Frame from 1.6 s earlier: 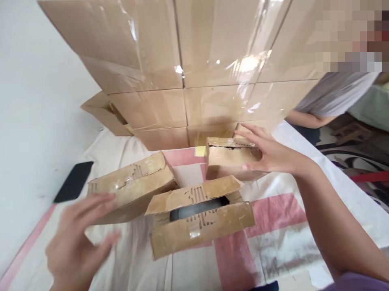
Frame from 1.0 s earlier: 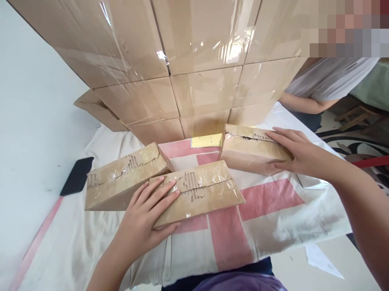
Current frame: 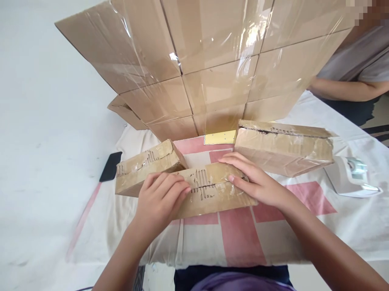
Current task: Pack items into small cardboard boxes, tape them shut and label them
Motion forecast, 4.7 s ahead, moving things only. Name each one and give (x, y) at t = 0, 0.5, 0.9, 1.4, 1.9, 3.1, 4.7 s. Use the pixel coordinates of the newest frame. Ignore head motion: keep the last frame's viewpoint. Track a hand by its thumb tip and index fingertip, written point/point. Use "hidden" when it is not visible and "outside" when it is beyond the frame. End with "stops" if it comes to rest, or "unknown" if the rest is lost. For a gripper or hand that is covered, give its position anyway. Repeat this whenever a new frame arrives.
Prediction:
small taped cardboard box: (208, 191) (211, 186) (215, 182) (216, 177) (214, 176) (218, 177) (298, 282)
left hand: (186, 186)/(188, 189) (184, 170)/(184, 173) (192, 191)/(193, 191) (194, 179)/(193, 179) (187, 169)/(189, 176) (203, 188)/(204, 187) (186, 217)/(187, 214)
right hand: (227, 177)/(217, 163) (229, 175)/(218, 162) (230, 175)/(218, 161) (232, 175)/(220, 160) (233, 175)/(220, 160) (233, 173)/(220, 160) (300, 285)/(303, 234)

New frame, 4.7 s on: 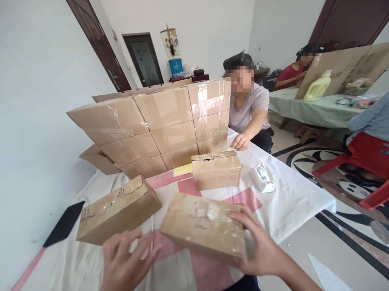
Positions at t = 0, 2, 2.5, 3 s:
small taped cardboard box: (119, 210) hidden hidden (175, 192)
small taped cardboard box: (205, 226) hidden (222, 115) (222, 115)
small taped cardboard box: (216, 171) (234, 142) (260, 147) (248, 132)
right hand: (241, 264)/(229, 216) (245, 159)/(248, 131) (258, 152)/(271, 140) (226, 185)/(217, 151)

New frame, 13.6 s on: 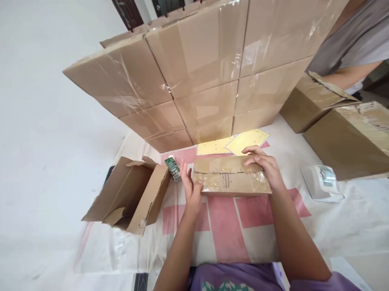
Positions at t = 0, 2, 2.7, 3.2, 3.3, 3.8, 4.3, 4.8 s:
small cardboard box with torn flaps: (231, 175) (215, 177) stops
white tape dispenser: (322, 183) (322, 183) (323, 195) (314, 191) (315, 189) (312, 189) (309, 185) (311, 188)
left hand: (199, 178)/(191, 161) (255, 237)/(272, 248) (323, 209)/(325, 176) (316, 205)/(313, 174) (316, 206)/(313, 172) (315, 204)/(314, 173) stops
right hand: (252, 154)/(245, 162) (353, 189)/(344, 197) (339, 184)/(340, 194) (326, 187)/(326, 192) (330, 190)/(329, 196) (333, 194)/(330, 201) (336, 196)/(323, 196) (345, 202)/(333, 210)

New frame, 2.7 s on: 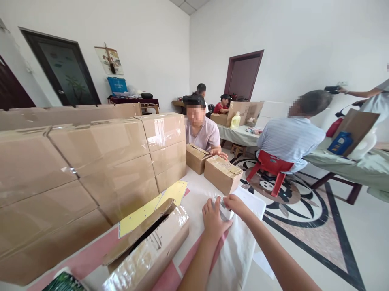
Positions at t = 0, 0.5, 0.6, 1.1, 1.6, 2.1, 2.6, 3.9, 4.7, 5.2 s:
small cardboard box with torn flaps: (149, 249) (149, 249) (149, 249) (149, 249) (149, 249) (149, 249) (149, 249) (154, 241) (156, 243) (216, 168)
white tape dispenser: (224, 210) (220, 210) (220, 208) (219, 210) stops
left hand: (230, 220)/(219, 197) (226, 220)/(214, 198) (226, 221)/(213, 198) (225, 220)/(214, 198) (225, 219)/(215, 200) (224, 219)/(214, 199) (239, 232)/(238, 223) (155, 228)/(153, 220) (135, 227)/(131, 222) unknown
right hand: (223, 198)/(226, 204) (222, 204)/(224, 207) (223, 204)/(225, 209) (225, 207)/(227, 211) (225, 207)/(224, 211) (230, 208)/(231, 217) (230, 227)/(228, 223) (175, 214)/(167, 204) (186, 243)/(178, 205) (215, 178)/(228, 168)

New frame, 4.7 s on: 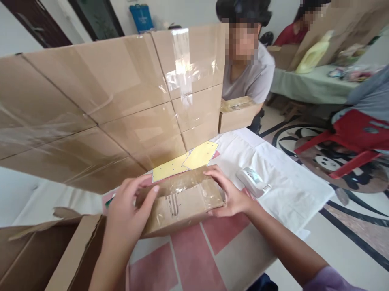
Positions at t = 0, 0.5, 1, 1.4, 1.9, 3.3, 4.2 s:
small cardboard box with torn flaps: (181, 202) (266, 131) (251, 127) (255, 127) (255, 130) (254, 132) (259, 131)
right hand: (212, 215)/(207, 173) (261, 145)/(288, 133) (260, 134)/(269, 126) (261, 133)/(265, 133) (257, 127)/(263, 119) (257, 129)/(251, 125) (234, 163)/(231, 160)

